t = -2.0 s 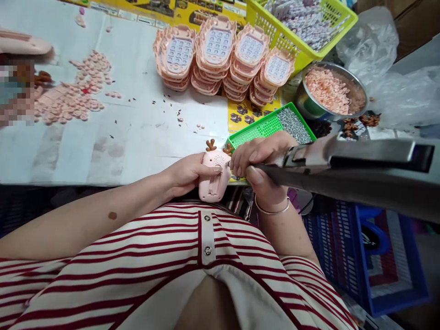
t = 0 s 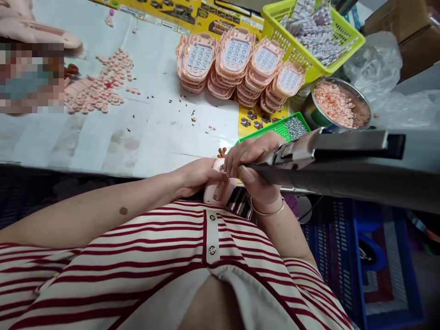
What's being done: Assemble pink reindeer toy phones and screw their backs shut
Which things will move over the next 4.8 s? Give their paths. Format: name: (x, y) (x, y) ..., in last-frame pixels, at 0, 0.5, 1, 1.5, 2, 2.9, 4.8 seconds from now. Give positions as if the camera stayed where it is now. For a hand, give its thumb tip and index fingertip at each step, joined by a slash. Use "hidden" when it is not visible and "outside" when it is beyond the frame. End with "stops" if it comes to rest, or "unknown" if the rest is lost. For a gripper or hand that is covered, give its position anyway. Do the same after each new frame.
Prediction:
pink reindeer toy phone: (220, 182) (221, 183) (221, 173) (217, 161) (216, 156) (218, 156) (219, 154)
gray electric screwdriver: (347, 169) (399, 192) (387, 180) (384, 180) (378, 207) (395, 210) (337, 191)
left hand: (234, 180)/(233, 172) (233, 182)/(234, 176) (227, 175)/(229, 165) (222, 158)/(224, 149) (221, 152)/(223, 142) (223, 155)/(223, 145) (228, 155)/(224, 143)
right hand: (232, 172)/(235, 165) (329, 176)/(331, 165) (304, 167)/(306, 157) (297, 168)/(302, 156) (303, 196)/(312, 180) (302, 195)/(313, 171) (234, 183)/(238, 163)

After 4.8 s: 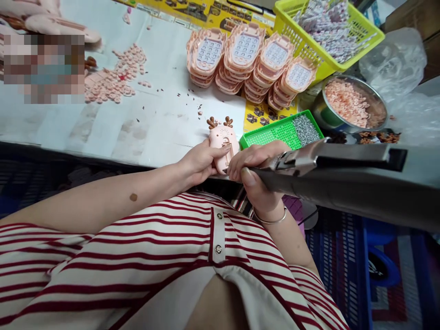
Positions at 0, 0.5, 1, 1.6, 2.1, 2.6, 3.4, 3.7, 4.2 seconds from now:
pink reindeer toy phone: (224, 148) (225, 149) (200, 169) (115, 153) hidden hidden hidden hidden hidden
gray electric screwdriver: (344, 181) (387, 206) (330, 192) stops
pink antlered phone body with circuit board: (53, 76) (53, 76) (53, 76) (53, 76) (60, 66) (79, 55) (141, 106) (131, 95) (122, 122)
pink keypad front shell: (206, 51) (206, 51) (206, 51) (206, 51) (206, 51) (206, 51) (214, 49) (206, 49) (179, 120)
left hand: (233, 150)/(230, 138) (232, 148)/(230, 138) (185, 174)/(198, 155) (112, 164)/(136, 143) (80, 83)/(43, 60) (100, 76)/(50, 32) (114, 81)/(163, 94) (100, 64)/(158, 84) (96, 97)/(151, 109)
right hand: (237, 171)/(242, 154) (267, 193)/(282, 171) (222, 209)/(236, 156) (191, 160)/(191, 151) (193, 152)/(192, 153) (181, 133)/(186, 136) (222, 72)/(216, 75) (216, 83)/(212, 91) (200, 140)/(205, 108)

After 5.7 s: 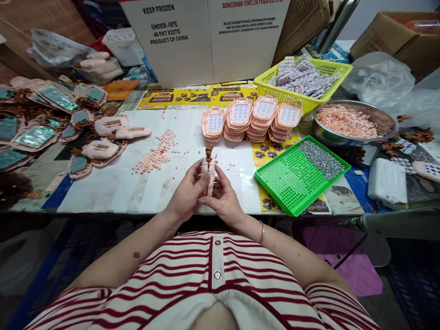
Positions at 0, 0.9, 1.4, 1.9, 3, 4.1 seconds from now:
gray electric screwdriver: (406, 225) (406, 225) (406, 225) (406, 225) (406, 225) (411, 190)
pink antlered phone body with circuit board: (207, 177) (204, 183) (204, 186) (218, 188) (199, 171) (240, 210)
pink keypad front shell: (212, 178) (207, 185) (207, 191) (217, 193) (203, 169) hidden
left hand: (209, 168)/(208, 159) (209, 183)/(212, 167) (213, 185)/(211, 176) (219, 181)/(215, 175) (192, 172)/(206, 161) (248, 197)/(248, 195)
right hand: (196, 201)/(212, 163) (208, 193)/(206, 187) (216, 193)/(208, 175) (218, 191)/(217, 180) (201, 194)/(201, 184) (335, 210)/(337, 183)

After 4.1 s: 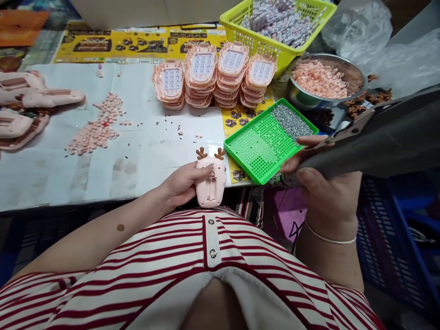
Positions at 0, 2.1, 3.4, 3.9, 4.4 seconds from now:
gray electric screwdriver: (378, 139) (302, 139) hidden (275, 129) (301, 129)
left hand: (218, 166)/(220, 164) (226, 178)/(227, 169) (227, 178)/(227, 172) (227, 179)/(227, 173) (226, 181)/(225, 178)
right hand: (300, 170)/(306, 139) (226, 166)/(222, 158) (274, 159)/(289, 134) (216, 161)/(216, 135) unknown

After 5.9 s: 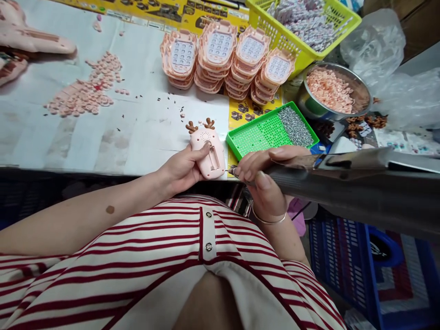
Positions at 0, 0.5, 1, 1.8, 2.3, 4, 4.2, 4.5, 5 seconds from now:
gray electric screwdriver: (357, 185) (339, 177) (349, 184) (364, 159) (359, 148) (359, 214) stops
pink antlered phone body with circuit board: (208, 153) (209, 154) (212, 153) (211, 154) (210, 153) (200, 143) (184, 151) (158, 151) (83, 163)
left hand: (212, 143)/(215, 138) (214, 145)/(217, 138) (219, 147)/(217, 141) (217, 146)/(217, 141) (216, 145)/(216, 140) (207, 138)/(210, 135) (176, 156)/(198, 143) (134, 165)/(163, 144) (67, 172)/(90, 147)
right hand: (251, 177)/(276, 155) (229, 176)/(237, 162) (247, 181)/(265, 156) (282, 149)/(297, 133) (274, 149)/(286, 133) unknown

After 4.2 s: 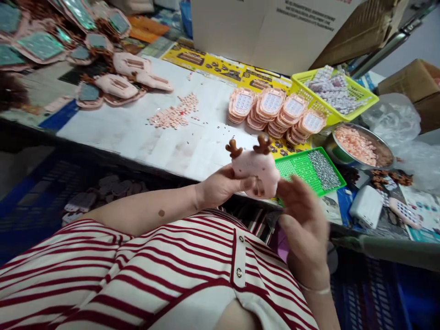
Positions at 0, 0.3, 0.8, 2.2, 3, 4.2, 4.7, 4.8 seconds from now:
pink antlered phone body with circuit board: (256, 173) (232, 169) (181, 167) (205, 156) (194, 163) hidden hidden hidden
pink keypad front shell: hidden hidden hidden (207, 154) (196, 164) hidden hidden hidden
pink phone back shell with battery slot: (117, 86) (117, 86) (117, 86) (117, 86) (117, 86) (125, 83) (111, 75) (107, 73)
left hand: (261, 176)/(261, 170) (231, 176)/(237, 165) (177, 171)/(184, 157) (193, 144)/(204, 151) (184, 157)/(200, 141) (143, 91)/(137, 73) (131, 92)/(117, 84) (128, 91)/(116, 83)

